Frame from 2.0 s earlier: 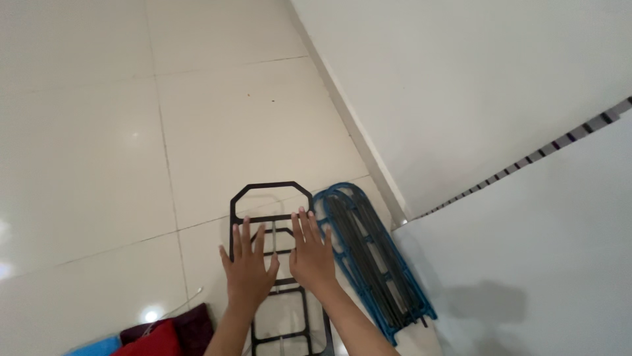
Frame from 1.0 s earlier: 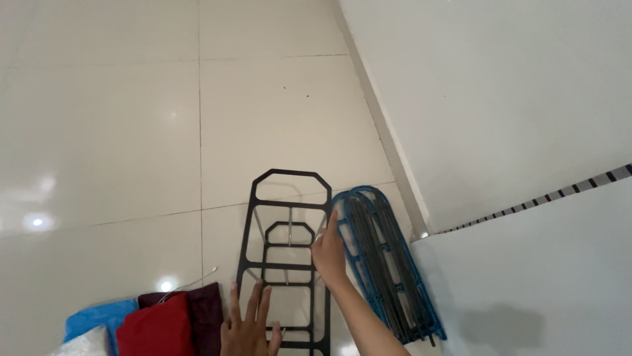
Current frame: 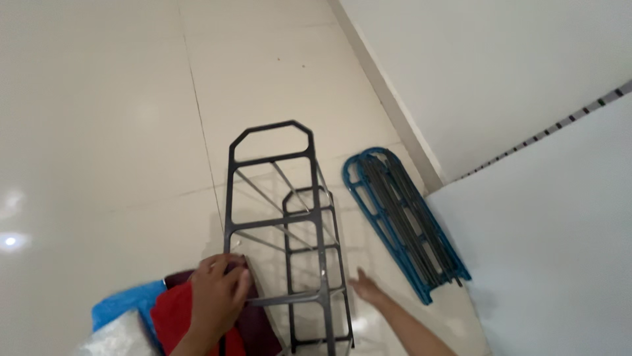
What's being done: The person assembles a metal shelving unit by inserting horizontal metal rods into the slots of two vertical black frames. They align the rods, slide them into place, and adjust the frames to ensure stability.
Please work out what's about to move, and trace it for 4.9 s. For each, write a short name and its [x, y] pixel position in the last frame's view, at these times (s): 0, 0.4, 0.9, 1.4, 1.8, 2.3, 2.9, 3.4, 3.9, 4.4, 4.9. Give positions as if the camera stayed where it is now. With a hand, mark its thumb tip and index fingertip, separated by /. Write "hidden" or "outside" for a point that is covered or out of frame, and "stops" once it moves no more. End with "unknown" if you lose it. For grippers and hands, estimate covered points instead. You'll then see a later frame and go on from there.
black metal shelving rack: [282, 235] [299, 236] [300, 233] [311, 240] [323, 226] [310, 219] [307, 220] [390, 166] [357, 194] [343, 192] [321, 195]
left hand: [242, 270]/[242, 274] [266, 258]/[255, 282] [257, 231]/[254, 266] [284, 238]/[285, 213] [286, 238]/[280, 219] [315, 261]/[306, 257] [246, 229]/[255, 223] [255, 230]/[249, 216] [278, 231]/[275, 220] [295, 236]/[293, 230] [297, 255]/[277, 225]
right hand: [343, 278]/[355, 263] [356, 288]/[367, 273] [342, 324]/[337, 330] [360, 237]/[345, 235] [351, 220]/[335, 217] [331, 226]/[324, 202] [389, 261]/[387, 259] [401, 227]/[406, 191] [323, 249]/[315, 216] [358, 258]/[378, 221] [347, 261]/[352, 224]

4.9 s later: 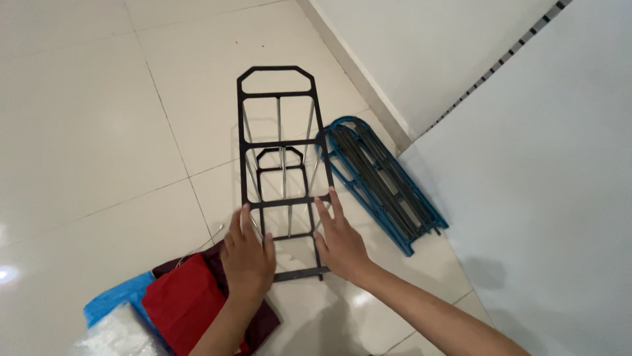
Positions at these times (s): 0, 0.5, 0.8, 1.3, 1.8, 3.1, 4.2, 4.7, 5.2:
black metal shelving rack: [284, 174] [282, 171] [278, 175] [282, 173] [279, 175] [281, 195] [289, 208] [293, 211] [295, 222]
left hand: [268, 235]/[244, 208] [275, 233]/[260, 201] [282, 231]/[258, 205] [301, 234]/[283, 200] [244, 187]/[241, 192] [243, 210]/[253, 222] [281, 181]/[271, 171] [277, 185]/[271, 181] [287, 201]/[276, 198]
right hand: [318, 235]/[319, 198] [300, 221]/[302, 185] [303, 222]/[309, 189] [319, 188]/[330, 165] [318, 183]/[319, 193] [281, 173]/[288, 142] [320, 153]/[318, 166] [279, 114]/[288, 79] [299, 139]/[314, 112]

